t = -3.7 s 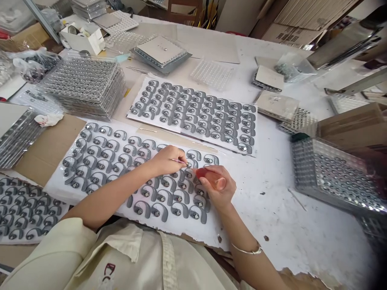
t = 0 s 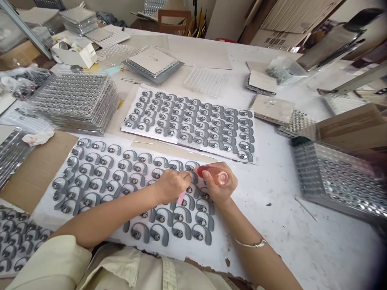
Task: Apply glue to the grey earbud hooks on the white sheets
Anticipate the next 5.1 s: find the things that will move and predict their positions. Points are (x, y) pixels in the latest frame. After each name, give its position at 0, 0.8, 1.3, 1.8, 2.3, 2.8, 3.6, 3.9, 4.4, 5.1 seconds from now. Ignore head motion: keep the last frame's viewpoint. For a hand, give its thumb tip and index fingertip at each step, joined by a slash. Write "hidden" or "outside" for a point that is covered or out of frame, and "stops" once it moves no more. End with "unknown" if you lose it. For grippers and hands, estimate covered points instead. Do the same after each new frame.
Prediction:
red glue bottle: (211, 174) (212, 174) (215, 176) (213, 175) (213, 177) (214, 178) (203, 189) (202, 189) (204, 190) (213, 181)
pink pen-like pick tool: (182, 196) (182, 195) (182, 194) (182, 194) (181, 193) (181, 191) (181, 185) (180, 185) (179, 182) (178, 171)
left hand: (184, 183)/(187, 181) (184, 184)/(187, 181) (182, 182)/(186, 181) (182, 184)/(187, 180) (183, 181)/(186, 180) (182, 180)/(187, 179) (183, 179)/(188, 178) (183, 179)/(188, 177) (184, 177)/(188, 177) (186, 173)/(187, 173)
right hand: (203, 170)/(209, 167) (204, 170)/(210, 168) (207, 172)/(213, 168) (205, 170)/(211, 168) (205, 172)/(211, 169) (205, 173)/(211, 171) (191, 186)/(199, 179) (190, 187)/(199, 180) (192, 188)/(200, 180) (204, 179)/(210, 173)

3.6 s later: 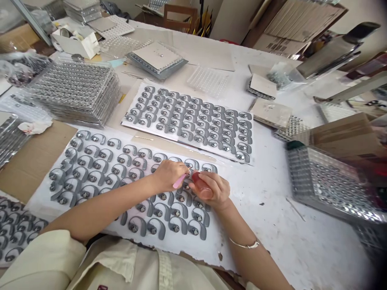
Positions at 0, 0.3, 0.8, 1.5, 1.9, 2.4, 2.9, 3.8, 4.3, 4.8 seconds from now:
red glue bottle: (201, 185) (201, 186) (203, 187) (211, 178) (212, 178) (211, 179) (209, 180) (269, 172) (263, 174) (256, 176)
pink pen-like pick tool: (180, 181) (179, 182) (179, 178) (178, 168) (177, 168) (177, 167) (177, 165) (142, 154) (36, 146) (30, 157)
crumpled white wiping cloth: (35, 126) (35, 126) (35, 126) (35, 126) (35, 126) (35, 126) (35, 126) (35, 126) (35, 126) (81, 120)
left hand: (182, 176)/(186, 175) (182, 176)/(186, 174) (183, 174)/(187, 174) (185, 170)/(186, 170) (185, 170)/(186, 170) (184, 169)/(186, 169) (184, 167)/(186, 168) (158, 154)/(156, 154) (45, 143)/(36, 138) (84, 130)/(80, 124)
right hand: (189, 183)/(198, 176) (189, 183)/(198, 176) (191, 184)/(199, 177) (203, 176)/(210, 170) (204, 176)/(211, 170) (202, 176)/(209, 171) (200, 177)/(206, 171) (263, 167)/(276, 170) unknown

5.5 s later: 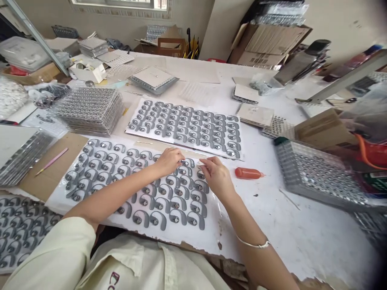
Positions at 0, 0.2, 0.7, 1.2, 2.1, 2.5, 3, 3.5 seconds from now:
crumpled white wiping cloth: (201, 163) (197, 165) (200, 162) (193, 164) (201, 162) (208, 157) (216, 154) (208, 158)
left hand: (180, 163)/(184, 161) (183, 164)/(184, 162) (182, 167)/(181, 163) (183, 174)/(182, 173) (182, 174)/(181, 173) (183, 174)/(181, 173) (182, 162)/(184, 160) (187, 161)/(187, 160)
right hand: (203, 165)/(199, 161) (198, 166)/(198, 164) (201, 164)/(201, 163) (193, 165)/(193, 164) (200, 163)/(198, 162) (205, 158)/(202, 156) (217, 155)/(214, 150) (209, 158)/(208, 155)

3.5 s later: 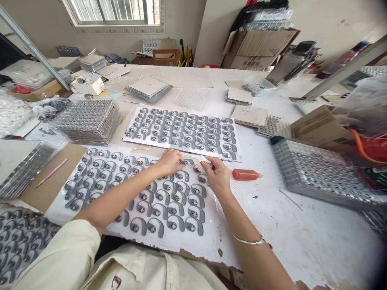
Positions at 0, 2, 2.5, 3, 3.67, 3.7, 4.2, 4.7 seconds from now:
red glue bottle: (246, 175) (246, 175) (246, 175) (241, 175) (235, 179) (234, 179) (225, 183) (253, 162)
pink pen-like pick tool: (52, 172) (52, 172) (50, 170) (29, 163) (78, 185) (80, 186) (107, 186) (178, 183)
crumpled white wiping cloth: (203, 160) hidden (309, 207) stops
left hand: (183, 165)/(183, 164) (128, 150)/(129, 145) (49, 180)/(45, 182) (48, 167)/(46, 167) (109, 179)/(106, 174) (110, 180)/(107, 175) (130, 184)/(130, 180) (184, 182)/(188, 183)

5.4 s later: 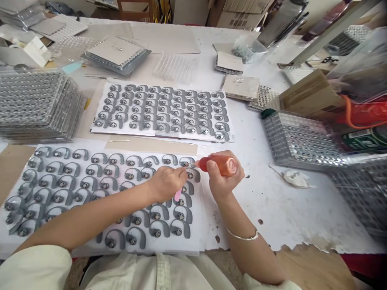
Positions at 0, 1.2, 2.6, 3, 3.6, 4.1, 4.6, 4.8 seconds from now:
red glue bottle: (216, 164) (193, 163) (197, 162) (200, 163) (214, 167) (223, 173) (218, 173) (216, 173)
pink pen-like pick tool: (178, 193) (179, 202) (180, 201) (180, 201) (179, 197) stops
right hand: (208, 160)/(212, 159) (193, 158)/(196, 163) (197, 156)/(199, 162) (197, 156)/(200, 161) (208, 159)/(210, 162) (209, 166)/(214, 164) (206, 166)/(210, 164) (204, 166)/(209, 164)

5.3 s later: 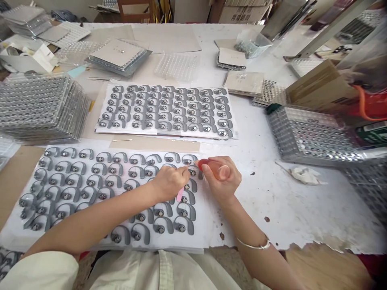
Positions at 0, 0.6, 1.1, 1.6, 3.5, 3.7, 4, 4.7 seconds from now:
red glue bottle: (213, 168) (212, 173) (213, 172) (213, 173) (232, 169) (227, 172) (220, 176) (214, 177)
pink pen-like pick tool: (180, 193) (181, 192) (179, 183) (176, 171) (172, 176) (177, 194) (177, 200) (179, 206)
left hand: (183, 174)/(182, 177) (182, 177)/(183, 176) (180, 174)/(183, 174) (183, 168)/(185, 170) (182, 172)/(184, 174) (183, 184)/(187, 186) (182, 186)/(185, 187) (184, 186)/(183, 189)
right hand: (203, 164)/(209, 163) (201, 167)/(207, 165) (203, 167)/(209, 166) (203, 167)/(207, 167) (230, 165)/(226, 163) unknown

